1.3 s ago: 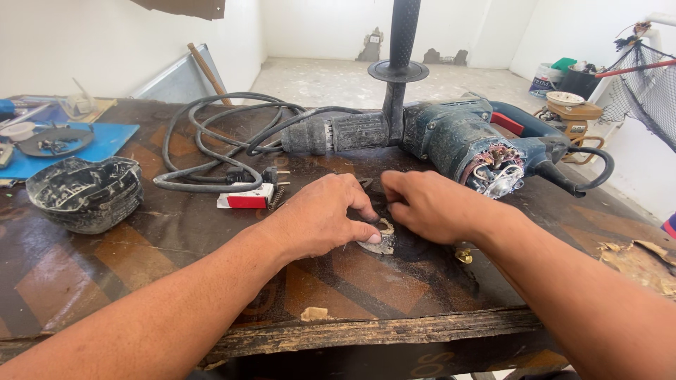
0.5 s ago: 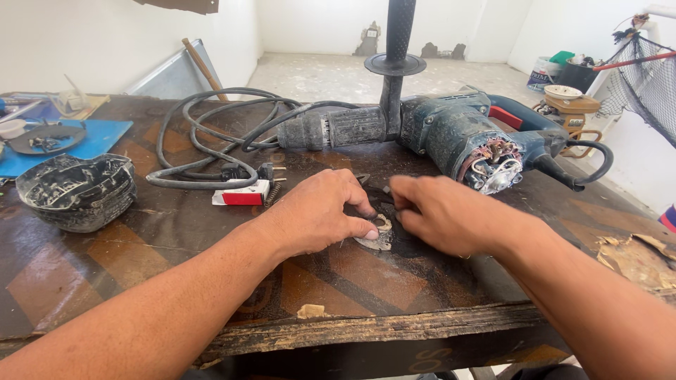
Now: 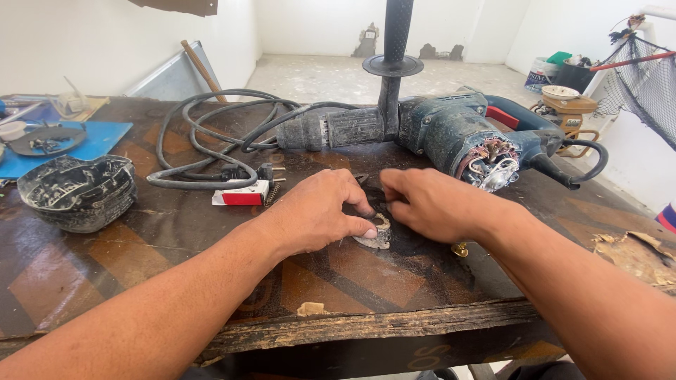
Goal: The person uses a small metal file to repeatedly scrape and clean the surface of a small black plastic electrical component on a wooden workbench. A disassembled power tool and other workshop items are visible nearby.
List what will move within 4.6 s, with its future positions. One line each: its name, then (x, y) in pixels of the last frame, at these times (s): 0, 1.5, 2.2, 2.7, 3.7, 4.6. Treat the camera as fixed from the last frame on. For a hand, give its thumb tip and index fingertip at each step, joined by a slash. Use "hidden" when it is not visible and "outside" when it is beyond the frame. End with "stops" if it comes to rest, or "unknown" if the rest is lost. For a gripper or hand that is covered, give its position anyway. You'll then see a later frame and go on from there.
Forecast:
small black carbon brush with wire lead: (384, 203) (417, 210) (425, 186) (424, 185) (443, 179) (430, 180)
left hand: (373, 237)/(366, 217) (374, 229)/(368, 220) (414, 198)/(423, 182) (422, 198)/(423, 176) (421, 170)/(427, 166) (418, 165)/(420, 179)
right hand: (391, 208)/(398, 201) (414, 208)/(428, 216) (445, 178)/(442, 190) (468, 168)/(446, 193) (471, 169)/(465, 190) (456, 174)/(450, 196)

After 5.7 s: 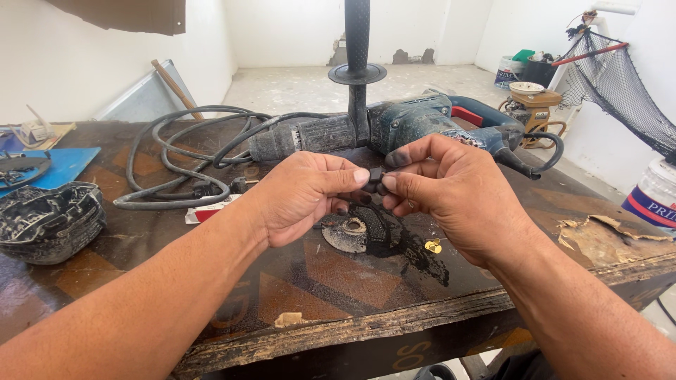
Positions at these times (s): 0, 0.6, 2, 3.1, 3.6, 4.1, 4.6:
small black carbon brush with wire lead: (375, 179) (373, 179) (352, 206) (349, 203) (355, 209) (358, 210) (363, 217)
left hand: (361, 173)/(365, 182) (361, 174)/(367, 179) (334, 236)/(328, 223) stops
right hand: (393, 178)/(392, 165) (388, 179)/(391, 174) (359, 214)/(363, 203) (356, 207)/(362, 201) (365, 215)/(370, 209) (371, 220)/(374, 212) (371, 235)/(377, 224)

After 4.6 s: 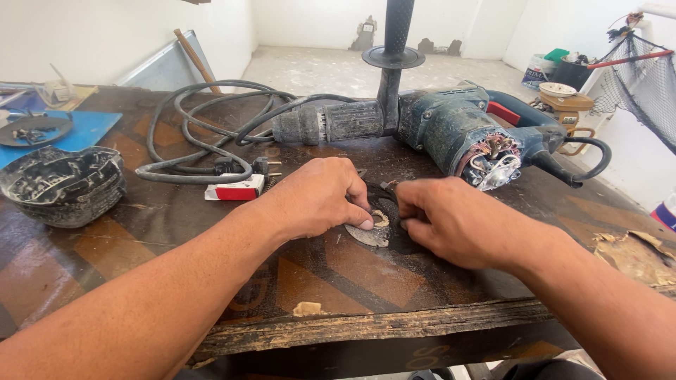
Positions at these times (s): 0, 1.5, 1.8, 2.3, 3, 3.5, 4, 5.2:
small black carbon brush with wire lead: (399, 211) hidden hidden (431, 167) (480, 144) (416, 169) (409, 163) (403, 179)
left hand: (369, 229)/(361, 215) (370, 229)/(361, 216) (373, 228)/(365, 217) (373, 226)/(365, 214) (383, 213)/(368, 206) (401, 169)/(414, 158) (393, 165)/(402, 149) (396, 177)/(395, 175)
right hand: (406, 231)/(413, 219) (415, 228)/(417, 221) (394, 198)/(395, 191) (444, 159)/(445, 166) (487, 138)/(488, 152) (434, 169)/(425, 177) (428, 163)/(416, 171) (413, 174)/(413, 174)

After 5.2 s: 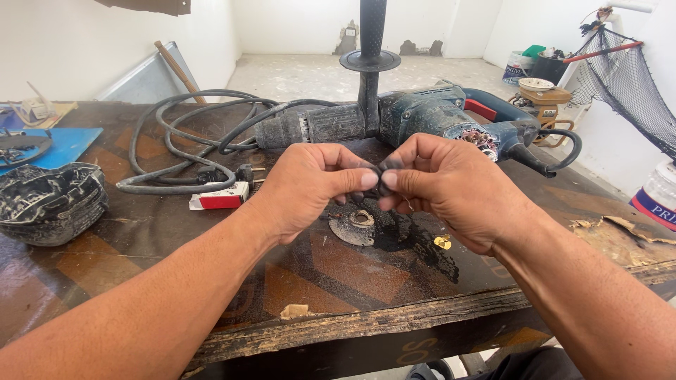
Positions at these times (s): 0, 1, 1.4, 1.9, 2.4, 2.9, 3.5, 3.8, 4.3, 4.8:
small black carbon brush with wire lead: (379, 179) (390, 188) (381, 209) (371, 202) (372, 202) (375, 200) (381, 211) (365, 187) (365, 185) (372, 205)
left hand: (372, 177)/(372, 176) (349, 204)/(345, 195) (353, 225)/(341, 206) (353, 238)/(336, 207) (353, 245)/(336, 213) (352, 238)/(341, 205) (351, 236)/(348, 203) (350, 235)/(353, 207) stops
right hand: (388, 174)/(388, 174) (394, 187)/(392, 190) (385, 218)/(387, 207) (380, 207)/(380, 204) (383, 210)/(386, 206) (383, 206)/(382, 197) (389, 220)/(392, 210) (369, 190)/(372, 184) (372, 190)/(376, 184) (382, 215)/(385, 209)

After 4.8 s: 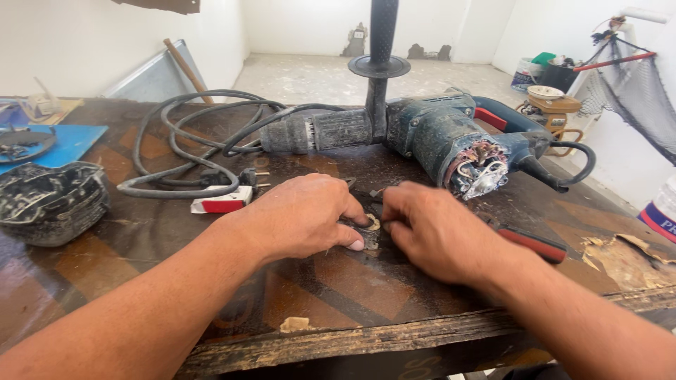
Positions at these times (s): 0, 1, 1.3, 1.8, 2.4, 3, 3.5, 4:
small black carbon brush with wire lead: (383, 218) (385, 231) (375, 195) (376, 196) (375, 196) (374, 197) (374, 197) (388, 210)
right hand: (393, 229)/(397, 223) (396, 242)/(403, 234) (384, 199)/(388, 194) (383, 202)/(389, 197) (383, 201)/(388, 195) (381, 202)/(387, 197) (380, 201)/(387, 196) (396, 217)/(399, 210)

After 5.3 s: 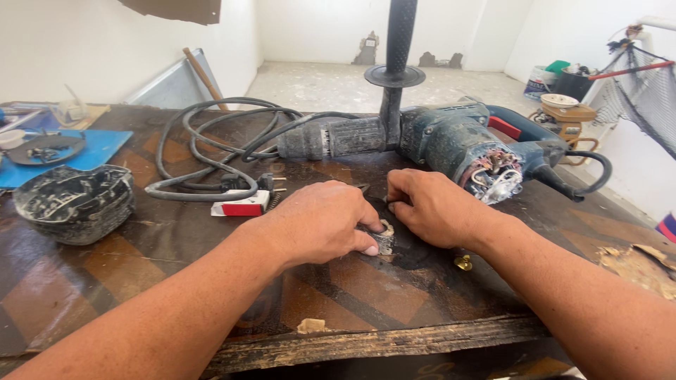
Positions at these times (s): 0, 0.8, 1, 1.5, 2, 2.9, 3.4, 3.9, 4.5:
small black carbon brush with wire lead: (388, 202) (406, 237) (401, 217) (402, 229) (402, 236) (390, 204) (409, 233) (407, 233) (410, 240)
right hand: (396, 206)/(403, 200) (417, 247)/(419, 236) (407, 223)/(413, 215) (411, 238)/(413, 227) (416, 247)/(417, 236) (398, 211)/(403, 205) (414, 240)/(421, 230) (418, 242)/(420, 232) (421, 250)/(423, 238)

